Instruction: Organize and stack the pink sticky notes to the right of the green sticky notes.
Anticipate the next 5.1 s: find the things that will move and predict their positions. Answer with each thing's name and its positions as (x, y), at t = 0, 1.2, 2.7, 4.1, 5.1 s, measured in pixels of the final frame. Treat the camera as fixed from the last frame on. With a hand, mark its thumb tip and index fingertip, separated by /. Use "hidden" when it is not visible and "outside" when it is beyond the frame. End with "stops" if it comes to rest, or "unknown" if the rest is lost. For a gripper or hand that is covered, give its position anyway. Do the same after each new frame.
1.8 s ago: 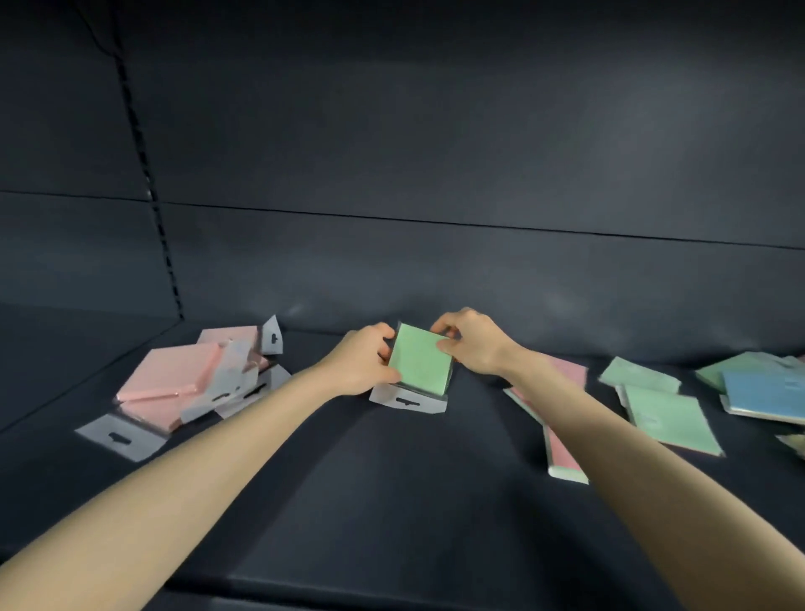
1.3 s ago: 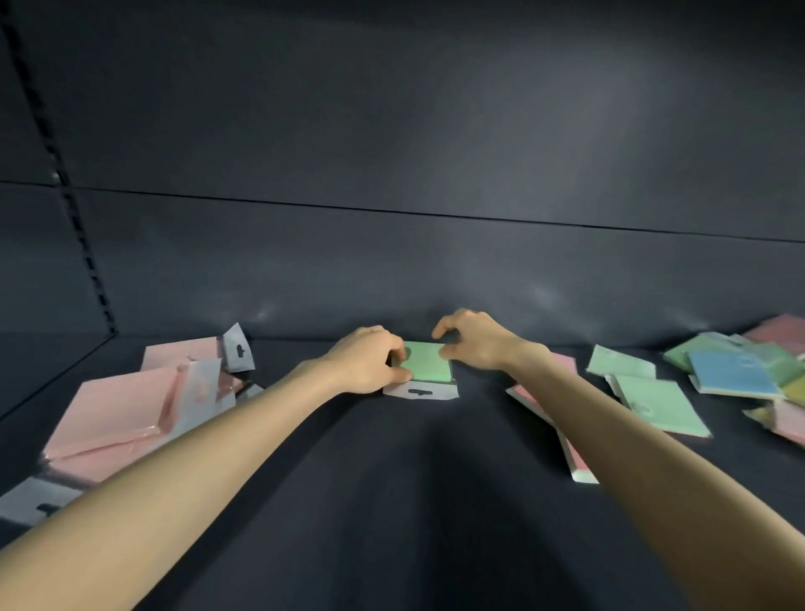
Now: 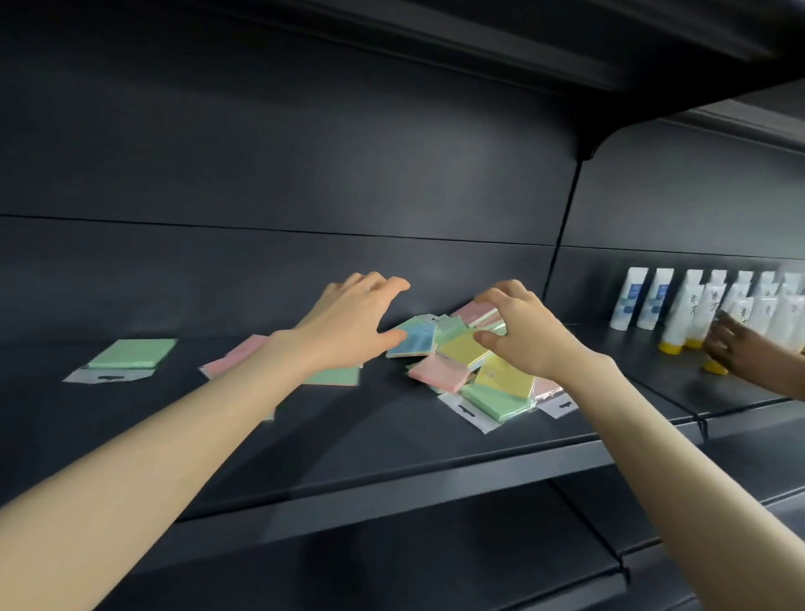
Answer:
pink sticky note pad with round label: (474, 311) (474, 311) (393, 272) (236, 425) (230, 420)
pink sticky note pad with round label: hidden (492, 322) (441, 297) (250, 372) (240, 377)
left hand: (407, 322)/(410, 277) (471, 317)/(450, 307) (388, 278)/(382, 256) (226, 420)/(208, 393) (415, 331)/(407, 309)
right hand: (476, 329)/(475, 295) (484, 306)/(489, 299) (429, 275)/(435, 268) (239, 350)/(249, 343) (448, 313)/(447, 302)

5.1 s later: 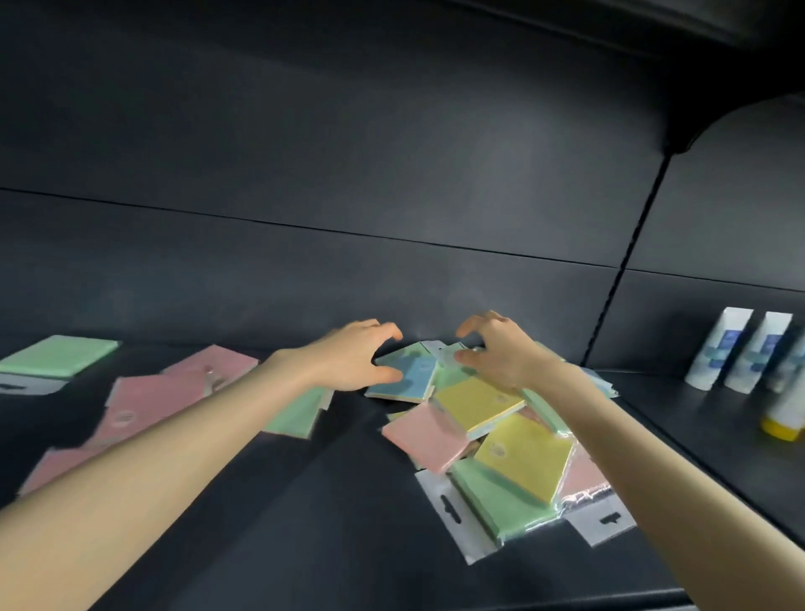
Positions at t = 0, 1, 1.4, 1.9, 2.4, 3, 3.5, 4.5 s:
green sticky note pack with hang tab: (410, 350) (418, 348) (427, 335) (444, 328) (459, 294) (206, 336) outside outside
green sticky note pack with hang tab: hidden (455, 356) (466, 347) (488, 312) (513, 283) (340, 294) outside (51, 394)
left hand: (403, 371)/(400, 337) (437, 359)/(417, 355) (447, 351)/(419, 332) (449, 320)/(440, 322) (448, 271)/(434, 283) (189, 281)/(185, 298) outside outside
right hand: (455, 349)/(457, 332) (449, 357)/(451, 331) (457, 333)/(459, 329) (490, 308)/(491, 293) (524, 263)/(524, 255) (341, 253)/(337, 249) outside outside/(29, 342)

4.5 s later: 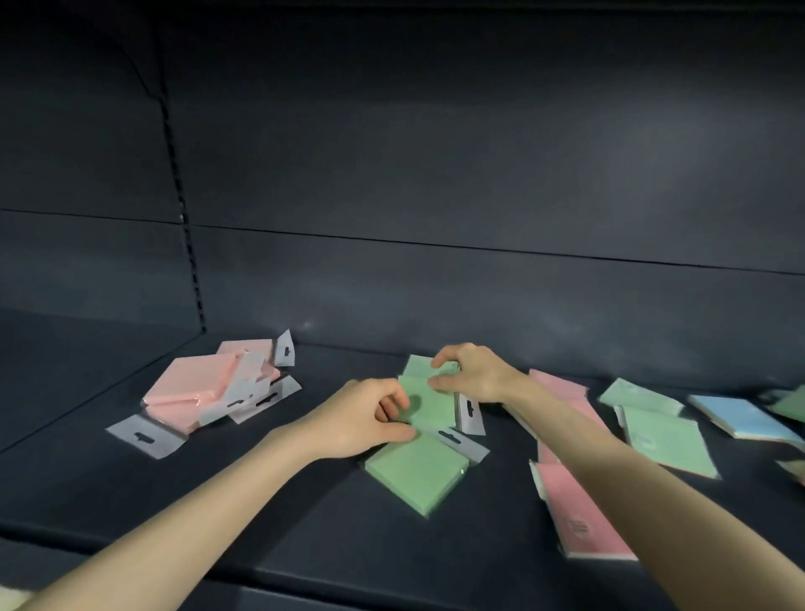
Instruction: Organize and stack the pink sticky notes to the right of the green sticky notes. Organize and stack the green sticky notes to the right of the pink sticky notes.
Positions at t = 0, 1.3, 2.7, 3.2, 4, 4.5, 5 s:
green sticky note pack with hang tab: (792, 404) (792, 404) (792, 404) outside outside outside outside
left hand: (418, 432)/(411, 408) outside outside outside/(787, 384) outside outside outside
right hand: (428, 377)/(430, 363) outside outside outside outside outside outside

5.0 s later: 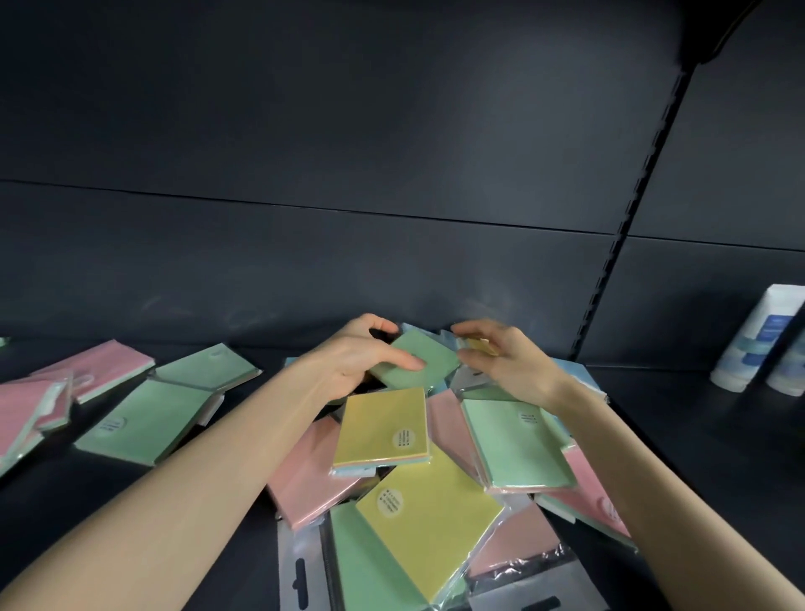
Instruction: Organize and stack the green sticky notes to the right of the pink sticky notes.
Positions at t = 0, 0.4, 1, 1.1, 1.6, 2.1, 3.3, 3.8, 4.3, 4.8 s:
green sticky note pack with hang tab: (419, 360) (411, 339) (408, 289) (414, 295) (338, 313) outside outside outside stops
blue sticky note pack with hang tab: hidden (436, 316) (459, 307) (458, 322) (434, 320) (200, 374) outside outside outside outside
left hand: (422, 371)/(405, 333) (415, 350)/(410, 314) (418, 300)/(417, 267) (421, 303)/(420, 272) (343, 314)/(335, 274) outside outside outside outside outside
right hand: (458, 350)/(448, 329) (451, 340)/(457, 311) (459, 317)/(462, 300) (465, 307)/(467, 297) (447, 286)/(443, 280) (195, 326)/(187, 317) outside outside outside outside

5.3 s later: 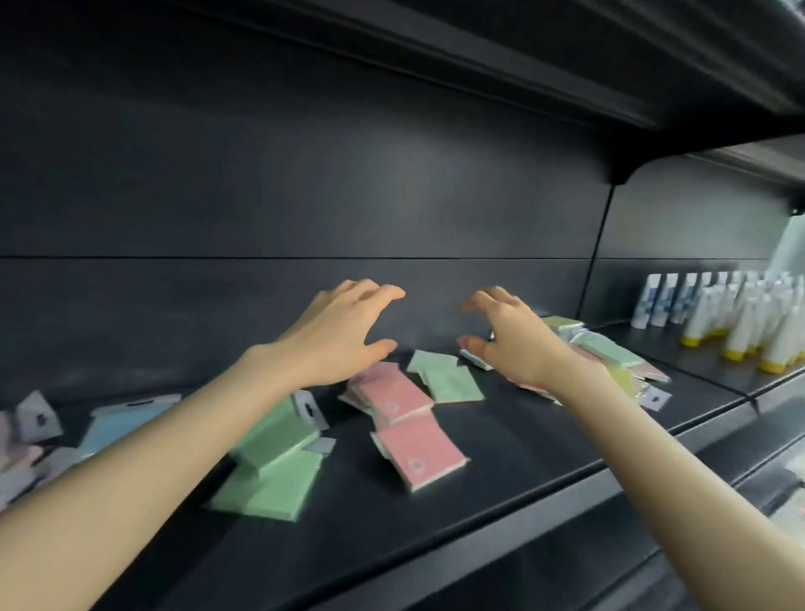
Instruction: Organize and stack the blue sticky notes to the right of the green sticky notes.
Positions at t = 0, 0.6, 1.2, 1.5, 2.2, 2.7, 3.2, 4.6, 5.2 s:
green sticky note pad with round label: (605, 348) (605, 348) (605, 348) (605, 348) (606, 352) (615, 343) (604, 334) (613, 340) (611, 326)
pale pink sticky note pack with hang tab: (533, 387) (533, 387) (533, 387) (533, 387) (533, 387) (529, 394) hidden (552, 356) (577, 332)
left hand: (401, 334)/(410, 282) (589, 346)/(586, 310) (563, 340)/(554, 317) (579, 349)/(560, 331) (624, 374)/(564, 359) (629, 367)/(560, 355) (613, 372)/(557, 362) (562, 351)/(558, 346) (573, 325)/(570, 323)
right hand: (459, 334)/(462, 299) (629, 348)/(621, 322) (590, 334)/(584, 318) (597, 337)/(590, 325) (613, 359)/(596, 333) (615, 355)/(609, 318) (605, 331)/(604, 312) (607, 337)/(612, 318) (602, 319)/(603, 306)

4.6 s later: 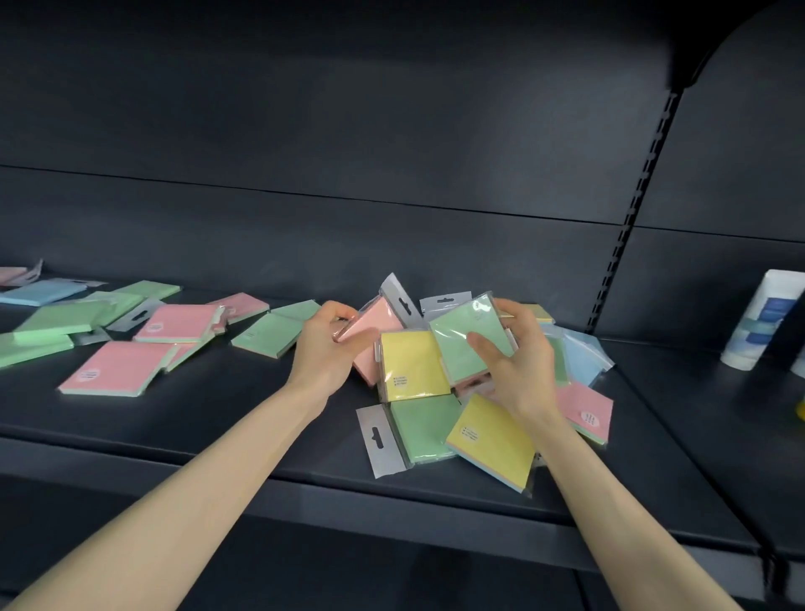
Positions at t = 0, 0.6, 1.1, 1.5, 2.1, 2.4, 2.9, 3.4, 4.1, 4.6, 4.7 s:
green sticky note pad with round label: (473, 339) (417, 307) (196, 302) (180, 310) (257, 355) stops
pale pink sticky note pack with hang tab: (372, 335) (313, 295) (47, 292) outside (80, 305) outside outside outside outside hidden hidden
left hand: (376, 330)/(363, 320) (303, 282)/(287, 277) (42, 276)/(9, 268) (7, 276)/outside (90, 294)/(87, 287) (8, 280)/(10, 272) outside outside outside (85, 278)/(121, 226) (120, 306)/(161, 252)
right hand: (474, 333)/(488, 305) (418, 295)/(429, 277) (209, 287)/(215, 269) (188, 293)/(198, 275) (179, 286)/(194, 267) (84, 272)/(70, 266) outside outside (24, 199)/(51, 176) (170, 290)/(210, 250) (210, 320)/(247, 278)

